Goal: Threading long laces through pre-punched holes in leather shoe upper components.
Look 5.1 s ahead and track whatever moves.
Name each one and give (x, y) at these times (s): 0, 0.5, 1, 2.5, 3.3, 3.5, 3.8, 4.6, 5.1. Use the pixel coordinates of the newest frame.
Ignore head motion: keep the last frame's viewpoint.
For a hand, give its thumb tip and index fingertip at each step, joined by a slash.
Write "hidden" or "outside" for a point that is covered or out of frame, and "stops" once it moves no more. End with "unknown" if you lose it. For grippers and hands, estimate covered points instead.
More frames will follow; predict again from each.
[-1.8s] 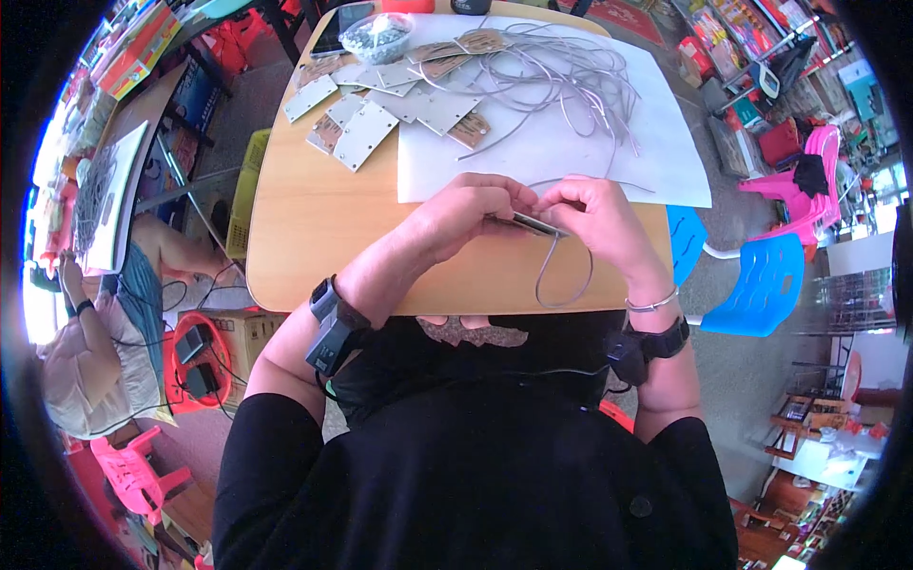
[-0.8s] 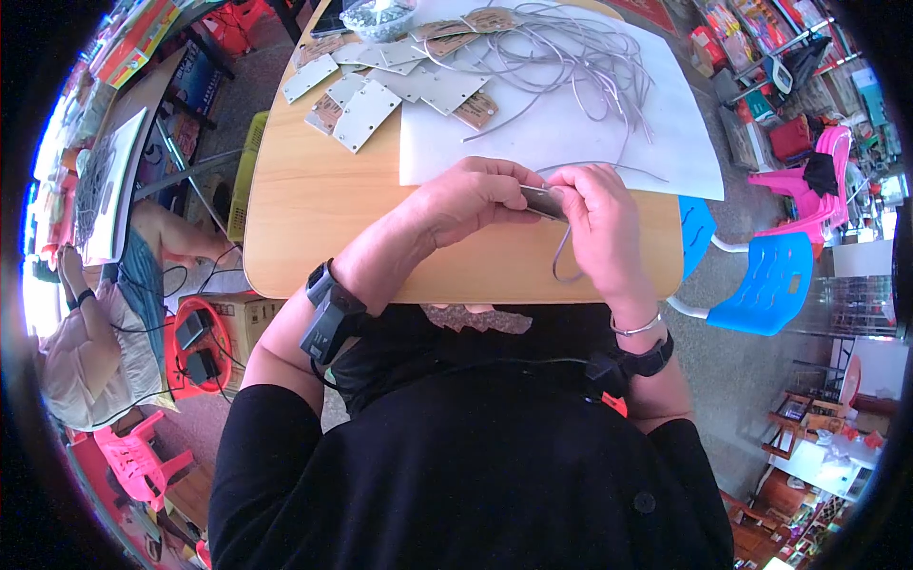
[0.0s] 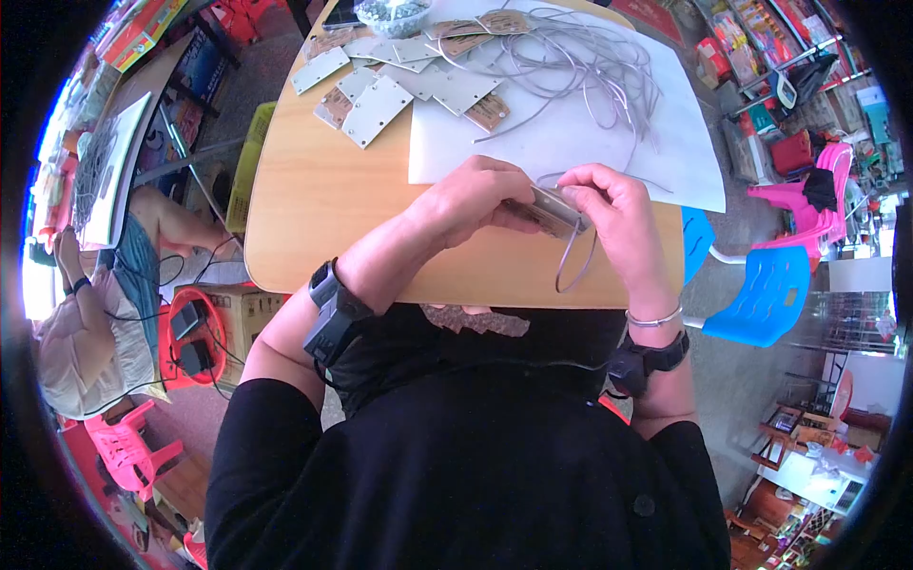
brown patterned leather piece: (548, 214) (549, 220) (557, 217) (528, 212) (551, 210) (547, 212) (517, 203) (549, 211) (546, 218)
long gray lace: (571, 244) (574, 251) (570, 252) (557, 263) (576, 229) (575, 236) (521, 214) (554, 168) (581, 149)
left hand: (526, 190)/(537, 197) (529, 191)/(538, 201) (532, 199)/(541, 202) (532, 187)/(538, 198) (531, 174)/(539, 183) (531, 175)/(538, 183) (531, 174)/(534, 182) (538, 174)/(542, 183) (539, 182)/(538, 193)
right hand: (570, 191)/(562, 188) (564, 205)/(554, 198) (560, 204)/(553, 201) (552, 214)/(549, 200) (601, 215)/(587, 214) (590, 224)/(584, 212) (542, 217)/(542, 189) (565, 127)/(568, 126) (666, 90)/(659, 84)

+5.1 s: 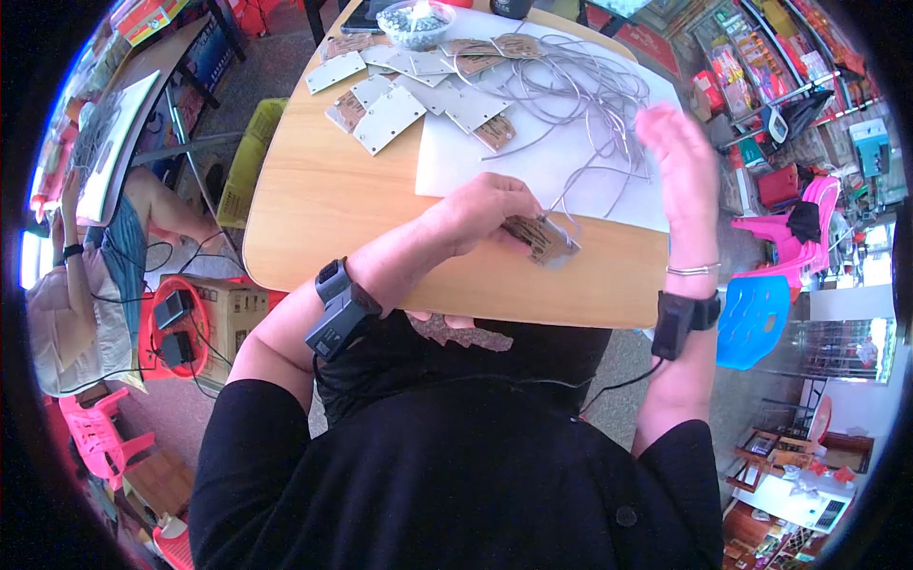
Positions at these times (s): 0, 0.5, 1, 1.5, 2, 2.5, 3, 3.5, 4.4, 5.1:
brown patterned leather piece: (541, 238) (537, 234) (534, 216) (533, 184) (542, 190) (539, 199) (545, 185) (547, 186) (543, 179) (545, 173)
long gray lace: (578, 174) (589, 228) (643, 220) (590, 169) (597, 169) (595, 167) (599, 161) (600, 166) (595, 154) (592, 152)
left hand: (536, 203)/(534, 213) (532, 202)/(534, 216) (519, 183)/(527, 195) (510, 163)/(529, 173) (516, 173)/(542, 182) (517, 197)/(544, 209) (528, 178)/(547, 193) (533, 177)/(547, 196) (534, 174)/(545, 187) (534, 174)/(541, 180)
right hand: (662, 123)/(655, 117) (625, 207)/(620, 195) (796, 234)/(806, 196) (549, 204)/(544, 210) (545, 200)/(547, 212) (550, 206)/(553, 210) (552, 202)/(555, 210) (554, 201)/(554, 211) (549, 197)/(553, 192) (552, 192)/(551, 192)

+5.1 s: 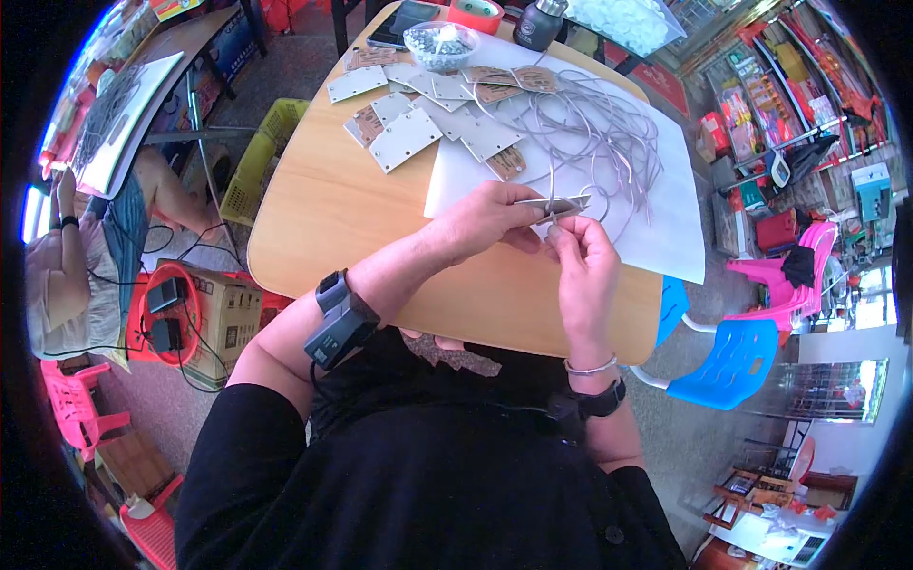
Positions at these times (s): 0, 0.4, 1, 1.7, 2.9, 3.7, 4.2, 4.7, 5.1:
brown patterned leather piece: (553, 208) (554, 207) (545, 220) (570, 246) (534, 269) (532, 274) (549, 273) (512, 344) (493, 333)
long gray lace: (601, 192) (596, 191) (593, 205) (596, 242) (559, 251) (520, 226) (553, 216) (567, 283) (552, 301)
left hand: (542, 208)/(548, 214) (541, 208)/(545, 214) (545, 226)/(545, 217) (554, 227)/(556, 236) (546, 248)/(539, 257) (523, 189)/(515, 201) (538, 236)/(540, 239) (537, 329)/(536, 317) (519, 299)/(517, 297)
right hand: (558, 228)/(557, 227) (558, 223)/(555, 226) (559, 228)/(563, 221) (735, 249)/(713, 220) (575, 260)/(569, 256) (548, 290)/(570, 266) (562, 298)/(575, 276) (555, 307)/(553, 296) (575, 284)/(580, 268)

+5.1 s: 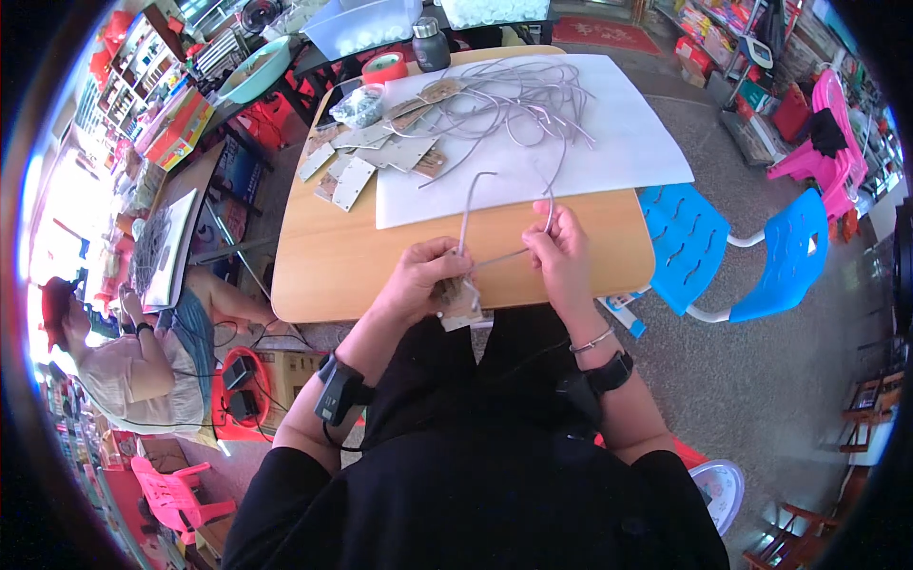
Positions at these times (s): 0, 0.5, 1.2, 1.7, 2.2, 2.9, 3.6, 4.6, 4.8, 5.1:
brown patterned leather piece: (456, 301) (419, 323) (430, 292) (429, 294) (432, 293) (433, 293) stops
long gray lace: (506, 256) (466, 270) (462, 248) stops
left hand: (466, 263)/(469, 263) (428, 283)/(433, 288) (436, 257)/(437, 260) (435, 258)/(437, 260) (438, 256)/(438, 260) (440, 256)/(440, 261) (439, 255)/(441, 259) stops
right hand: (525, 233)/(527, 218) (491, 244)/(514, 253) (504, 236)/(518, 245) (506, 235)/(519, 247) (508, 234)/(521, 246) (509, 236)/(522, 247) stops

